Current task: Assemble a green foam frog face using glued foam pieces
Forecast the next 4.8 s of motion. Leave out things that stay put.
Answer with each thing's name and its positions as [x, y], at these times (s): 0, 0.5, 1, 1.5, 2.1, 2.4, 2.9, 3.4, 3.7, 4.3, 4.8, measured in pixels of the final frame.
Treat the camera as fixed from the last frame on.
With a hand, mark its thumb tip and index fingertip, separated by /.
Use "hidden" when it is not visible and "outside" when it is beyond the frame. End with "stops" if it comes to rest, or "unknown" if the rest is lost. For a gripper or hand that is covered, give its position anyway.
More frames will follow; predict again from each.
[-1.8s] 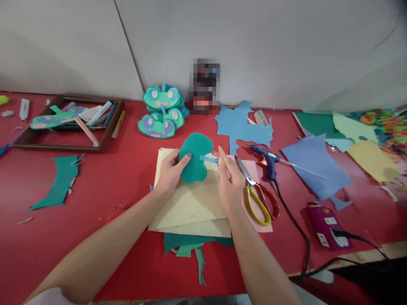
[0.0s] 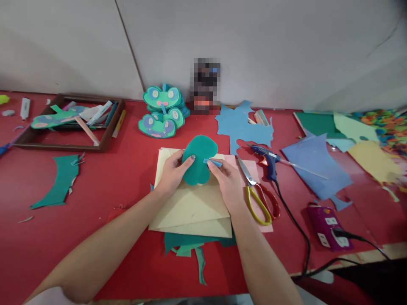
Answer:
green foam frog face with blue tab: [198, 159] [198, 159] [198, 159] [195, 156] [188, 152] [190, 151] [194, 154] [199, 156] [200, 156] stops
left hand: [194, 157]/[193, 159] [194, 156]/[193, 158] [194, 157]/[194, 158] [189, 153]/[189, 156] [191, 156]/[187, 148] [194, 158]/[192, 151] [191, 155]/[194, 152] [193, 155]/[195, 153] [193, 155]/[196, 155] [196, 158]/[196, 160] [195, 157]/[196, 162]
right hand: [210, 162]/[207, 162] [209, 163]/[206, 162] [209, 164]/[206, 165] [221, 157]/[208, 158] [208, 163]/[205, 162] [201, 171]/[195, 158] [212, 161]/[214, 155] [214, 161]/[211, 164] [222, 159]/[217, 163] [221, 159]/[221, 164] [222, 161]/[221, 166]

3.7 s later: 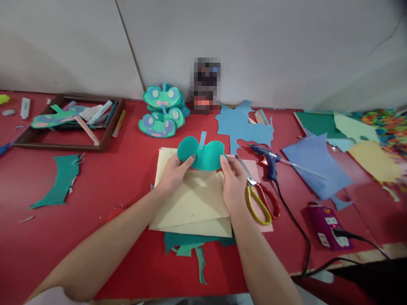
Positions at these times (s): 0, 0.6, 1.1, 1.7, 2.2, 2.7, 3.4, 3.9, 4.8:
left hand: [194, 155]/[196, 155] [197, 158]/[197, 160] [196, 157]/[197, 162] [191, 152]/[197, 158] [189, 152]/[194, 155] [187, 151]/[188, 165] [185, 149]/[190, 153] stops

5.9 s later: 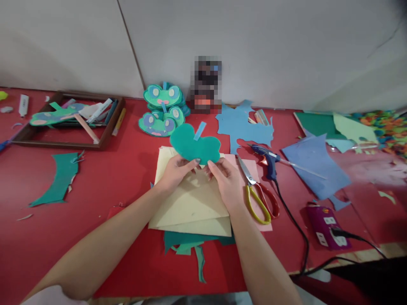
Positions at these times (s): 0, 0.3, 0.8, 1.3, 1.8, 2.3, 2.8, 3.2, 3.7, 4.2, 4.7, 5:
green foam frog face with blue tab: [195, 147] [203, 146] [212, 145] [213, 151] [213, 151] [213, 152] [204, 143] [202, 146] [199, 147] [190, 140] [207, 154] [206, 145]
left hand: [200, 160]/[198, 162] [197, 157]/[194, 157] [199, 163]/[202, 159] [199, 164]/[201, 166] [199, 164]/[200, 167] [200, 165]/[200, 167] [191, 152]/[191, 158] [197, 157]/[195, 163] [197, 157]/[196, 167] [192, 155]/[196, 165] [191, 158]/[197, 143] [186, 153]/[184, 136]
right hand: [210, 163]/[209, 168] [205, 166]/[200, 168] [206, 165]/[208, 174] [205, 167]/[205, 175] [205, 167]/[204, 175] [205, 167]/[202, 172] [205, 166]/[200, 170] [202, 166]/[202, 170] [203, 165]/[203, 170] [209, 161]/[213, 166] [218, 165]/[209, 171] [222, 159]/[219, 162]

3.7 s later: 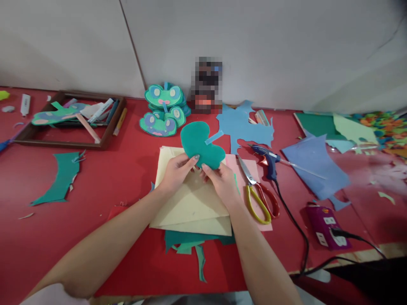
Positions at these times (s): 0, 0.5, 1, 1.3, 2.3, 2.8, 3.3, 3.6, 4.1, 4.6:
green foam frog face with blue tab: [200, 147] [192, 140] [208, 153] [207, 145] [194, 143] [151, 127] [112, 115] [145, 127] [143, 131] [143, 131]
left hand: [198, 157]/[196, 167] [193, 154]/[197, 165] [192, 157]/[198, 143] [187, 152]/[185, 136] [182, 148]/[180, 150] [143, 138]/[142, 138] [111, 129]/[105, 130] [147, 140]/[150, 139] [159, 161]/[156, 157] [161, 171]/[152, 157]
right hand: [204, 165]/[204, 169] [210, 161]/[214, 166] [219, 165]/[210, 171] [222, 158]/[220, 162] [214, 159]/[214, 156] [210, 162]/[209, 162] [209, 163]/[207, 164] [208, 165]/[205, 165] [214, 163]/[210, 163] [225, 165]/[224, 173]

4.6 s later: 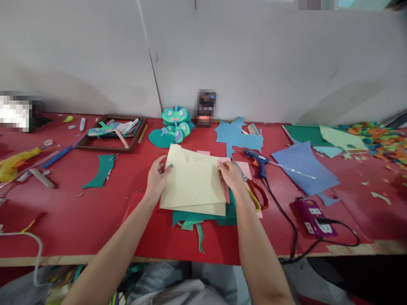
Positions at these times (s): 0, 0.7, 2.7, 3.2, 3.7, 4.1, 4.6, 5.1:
large pale yellow foam sheet: [193, 181] [188, 178] [232, 184] [226, 189] stops
left hand: [172, 165]/[166, 156] [159, 187]/[159, 171] [170, 203]/[163, 188] [168, 202]/[159, 185] [207, 207]/[211, 190] [206, 207]/[210, 191] [202, 192]/[203, 182] [199, 185]/[196, 174]
right hand: [219, 161]/[220, 169] [232, 180]/[228, 182] [264, 205]/[263, 209] [257, 208]/[261, 226] [258, 208]/[260, 228] [282, 204]/[291, 205] [279, 208]/[281, 207] [276, 203]/[283, 203]

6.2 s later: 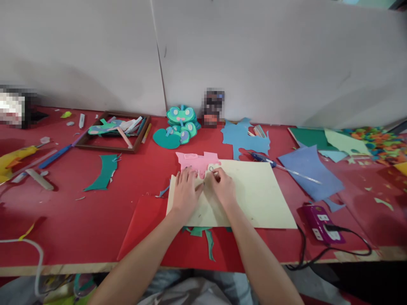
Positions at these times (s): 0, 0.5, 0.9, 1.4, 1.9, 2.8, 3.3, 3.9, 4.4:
left hand: [200, 184]/[199, 175] [200, 184]/[199, 176] [199, 185]/[195, 179] [199, 185]/[197, 180] [201, 185]/[198, 183] [201, 184]/[197, 178] [217, 199]/[215, 181] stops
right hand: [212, 174]/[211, 174] [213, 175]/[208, 170] [210, 177]/[205, 171] [209, 163]/[208, 169] [205, 163]/[207, 168] [206, 173]/[210, 174] [208, 168]/[204, 168] [215, 175]/[217, 175] [221, 170]/[219, 170]

